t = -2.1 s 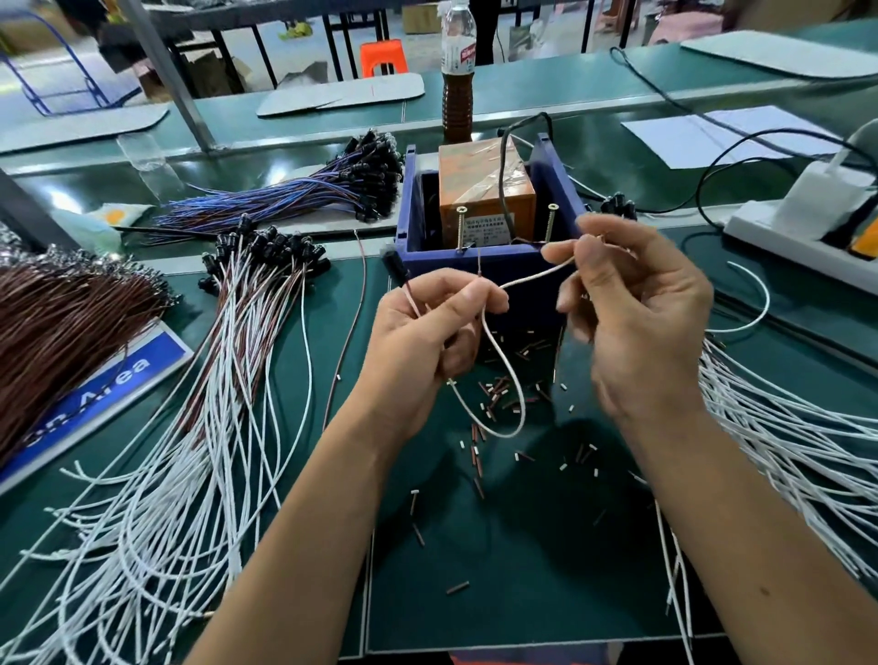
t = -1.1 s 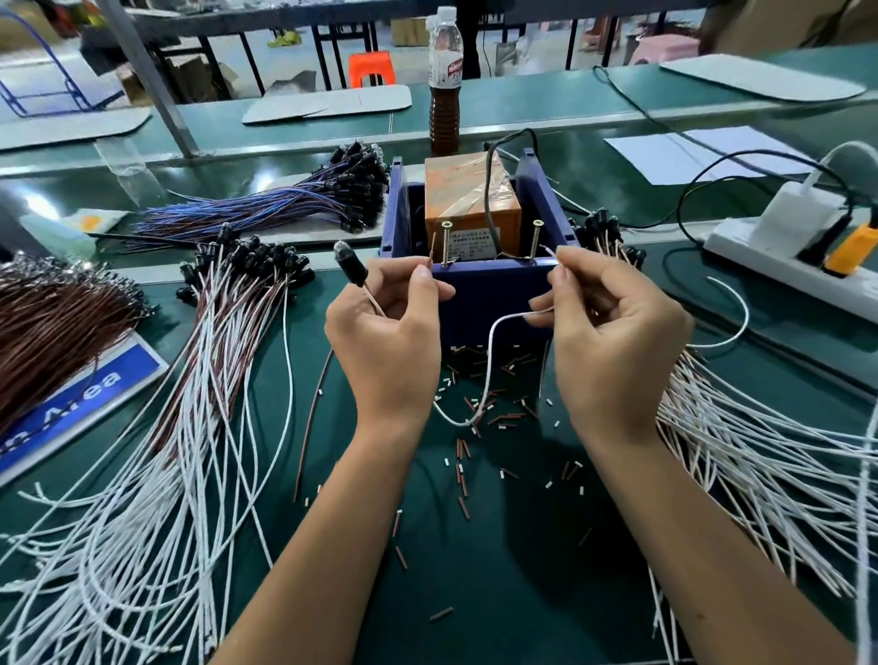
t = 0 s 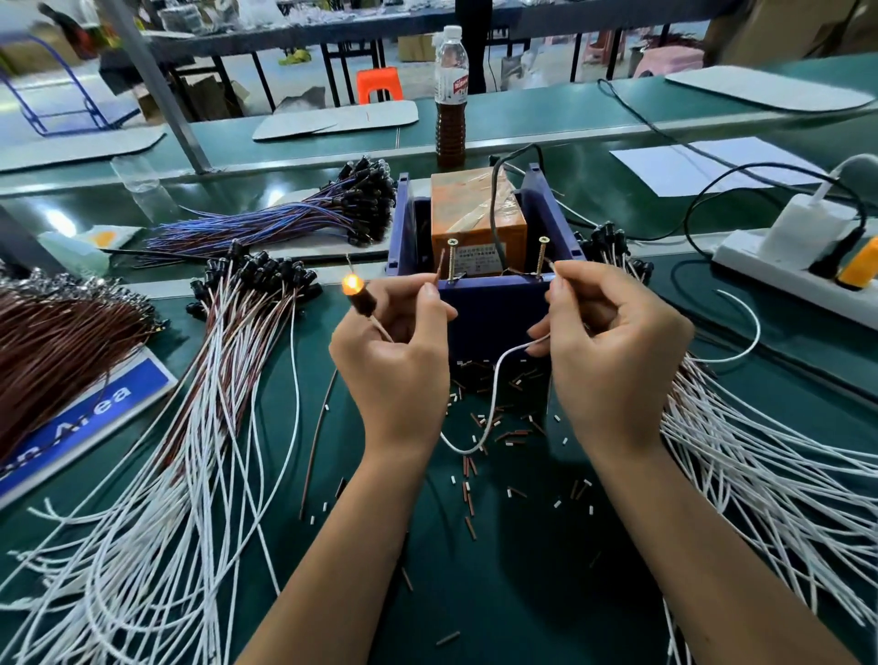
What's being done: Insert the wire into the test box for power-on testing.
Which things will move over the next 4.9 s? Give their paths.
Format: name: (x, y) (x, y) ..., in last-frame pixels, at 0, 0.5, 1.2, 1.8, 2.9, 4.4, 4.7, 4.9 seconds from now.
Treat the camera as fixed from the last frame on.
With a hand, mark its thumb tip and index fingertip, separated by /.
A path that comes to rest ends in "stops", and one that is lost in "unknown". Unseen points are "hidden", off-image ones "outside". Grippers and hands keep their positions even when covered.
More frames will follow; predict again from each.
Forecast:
white and brown wire with small bulb: (473, 391) (641, 286) (745, 225) (678, 339) hidden hidden hidden hidden
white and brown wire with small bulb: hidden hidden hidden hidden hidden (277, 190) (288, 137) (297, 96)
left hand: (425, 292)/(440, 291) (609, 205)/(666, 231) (649, 114)/(733, 128) (673, 246)/(634, 244) (309, 338)/(284, 340) unknown
right hand: (569, 276)/(559, 266) (824, 241)/outside (864, 241)/(840, 319) (699, 383)/(721, 394) (347, 400)/(350, 392) (396, 201)/(360, 211) (434, 210)/(382, 223) (359, 323)/(344, 360)

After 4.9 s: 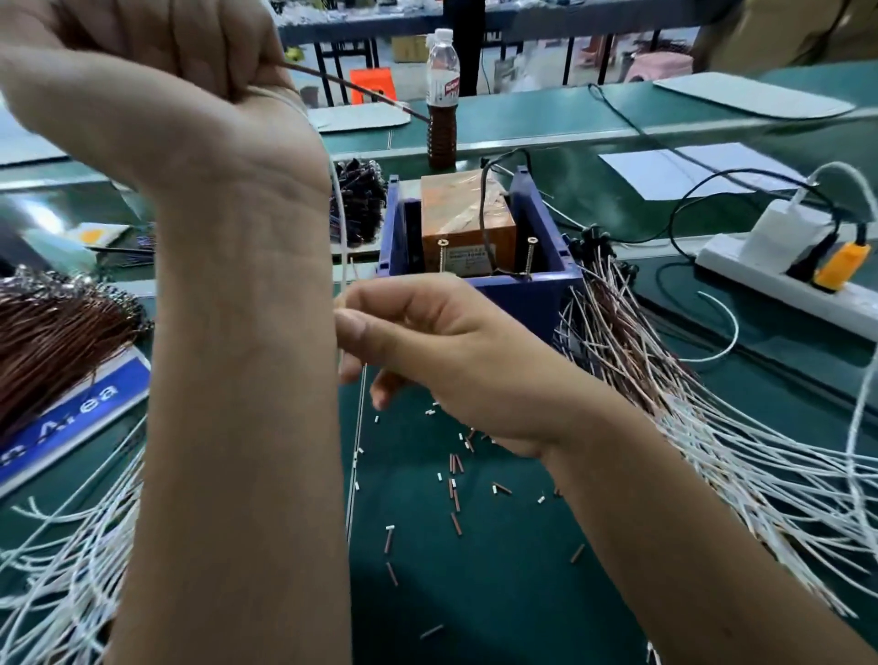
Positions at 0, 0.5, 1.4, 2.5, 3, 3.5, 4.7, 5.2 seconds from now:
white and brown wire with small bulb: (281, 99) (315, 275) (403, 354) (463, 335) (458, 336) (462, 338) (427, 358) (436, 406)
right hand: (343, 321)/(327, 357) (446, 251)/(439, 268) (471, 338)/(464, 352) (487, 332)/(482, 333) (486, 328)/(489, 328) (487, 331)/(489, 336) (518, 332)/(502, 364) (485, 350)/(484, 375)

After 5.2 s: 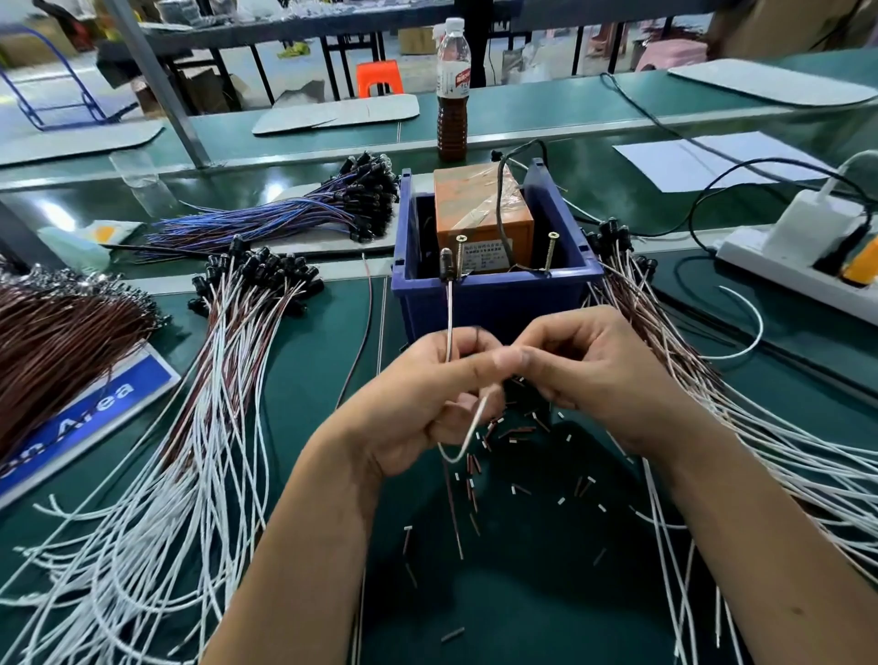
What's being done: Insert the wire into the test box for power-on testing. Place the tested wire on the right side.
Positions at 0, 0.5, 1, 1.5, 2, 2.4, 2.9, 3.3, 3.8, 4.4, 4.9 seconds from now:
white and brown wire with small bulb: (456, 404) (419, 382) (442, 398) (433, 392) (423, 397) (420, 378) (422, 346) (431, 348) (458, 351) (468, 358) (480, 364)
left hand: (519, 355)/(503, 371) (461, 334)/(464, 308) (502, 322)/(524, 362) (498, 344)/(509, 354) (487, 359)/(486, 367) (447, 278)/(443, 291) (398, 240)/(407, 240) (403, 256)/(413, 260) (438, 271)/(446, 289) (449, 276)/(465, 300) (444, 287)/(459, 287)
right hand: (507, 348)/(505, 374) (597, 295)/(555, 299) (528, 323)/(521, 341) (526, 318)/(517, 329) (522, 327)/(519, 339) (464, 377)/(472, 380) (461, 399)/(461, 370) (490, 372)/(479, 329) (528, 307)/(518, 310) (562, 289)/(557, 300) (566, 286)/(560, 305)

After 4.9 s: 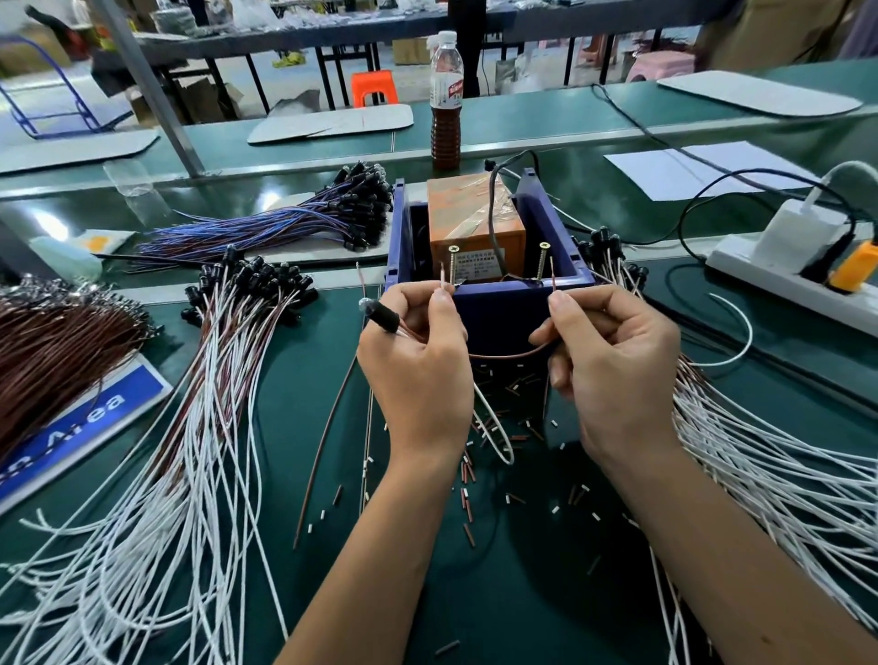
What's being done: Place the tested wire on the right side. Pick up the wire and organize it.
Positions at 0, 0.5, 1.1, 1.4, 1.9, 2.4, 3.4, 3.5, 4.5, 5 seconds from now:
white and brown wire with small bulb: (473, 373) (475, 373) (472, 372) (472, 373) (471, 379) (701, 252) (665, 300) (655, 334) hidden hidden
left hand: (437, 297)/(453, 296) (436, 289)/(443, 297) (433, 291)/(441, 298) (435, 291)/(444, 296) (440, 304)/(449, 314) (645, 151)/(708, 209) (665, 236)/(629, 244) (643, 274)/(599, 233) (561, 302)/(560, 325) (270, 353)/(241, 329)
right hand: (558, 295)/(553, 314) (555, 294)/(550, 295) (562, 294)/(548, 286) (559, 296)/(546, 288) (568, 295)/(556, 293) outside (665, 342)/(715, 385) (654, 338)/(687, 377) (592, 360)/(585, 374) (331, 403)/(339, 421)

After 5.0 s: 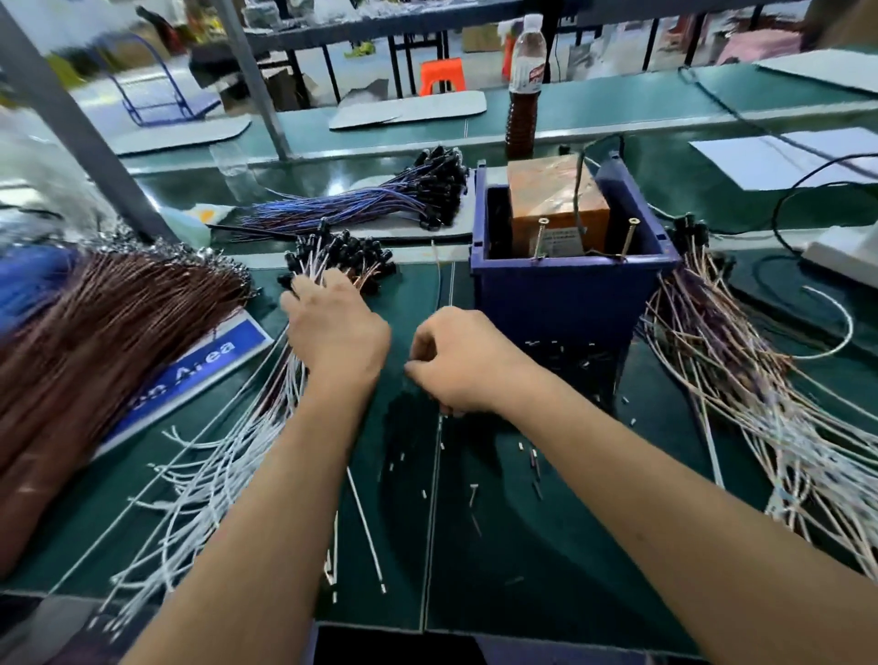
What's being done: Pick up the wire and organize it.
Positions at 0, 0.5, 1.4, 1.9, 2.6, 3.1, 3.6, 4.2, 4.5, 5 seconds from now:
white and brown wire with small bulb: hidden hidden (355, 279) (400, 288) (484, 304) (510, 340) (527, 337) (530, 346) (532, 346) (547, 337)
left hand: (356, 315)/(332, 293) (368, 295)/(344, 304) (379, 264)/(393, 266) unknown
right hand: (411, 362)/(418, 378) (411, 346)/(393, 349) (402, 325)/(397, 339) (385, 259)/(351, 293) (527, 288)/(530, 298) (561, 326)/(571, 330) (557, 315)/(572, 323) (565, 315)/(576, 324) (578, 331)/(580, 334) (608, 287)/(622, 293)

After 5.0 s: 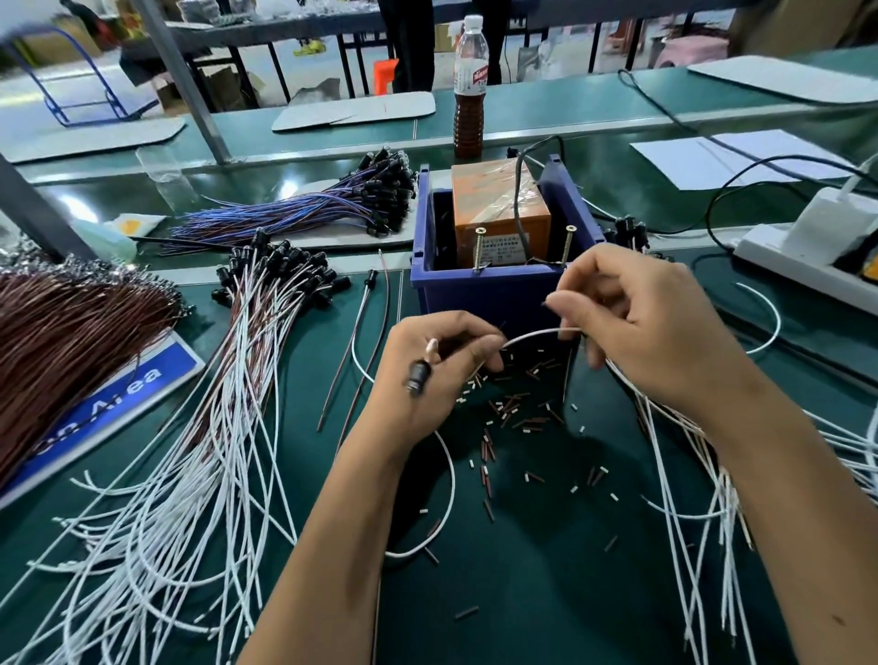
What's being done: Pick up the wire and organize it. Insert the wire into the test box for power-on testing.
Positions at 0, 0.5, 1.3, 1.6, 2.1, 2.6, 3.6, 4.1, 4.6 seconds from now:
white and brown wire with small bulb: (494, 350) (474, 377) (452, 366) (458, 354) (453, 349) (476, 365) (458, 387) (453, 398) (450, 393)
left hand: (494, 344)/(499, 351) (510, 355)/(521, 363) (505, 350)/(510, 354) (513, 349)/(521, 352) (492, 340)/(503, 338) (524, 362)/(534, 363) (505, 332)/(525, 339) (509, 338)/(518, 340) (497, 317)/(526, 306)
right hand: (552, 296)/(565, 302) (554, 336)/(562, 346) (512, 329)/(519, 343) (520, 325)/(528, 343) (548, 299)/(547, 319) (534, 321)/(534, 337) (521, 341)/(508, 321) (523, 334)/(494, 327) (493, 356)/(488, 337)

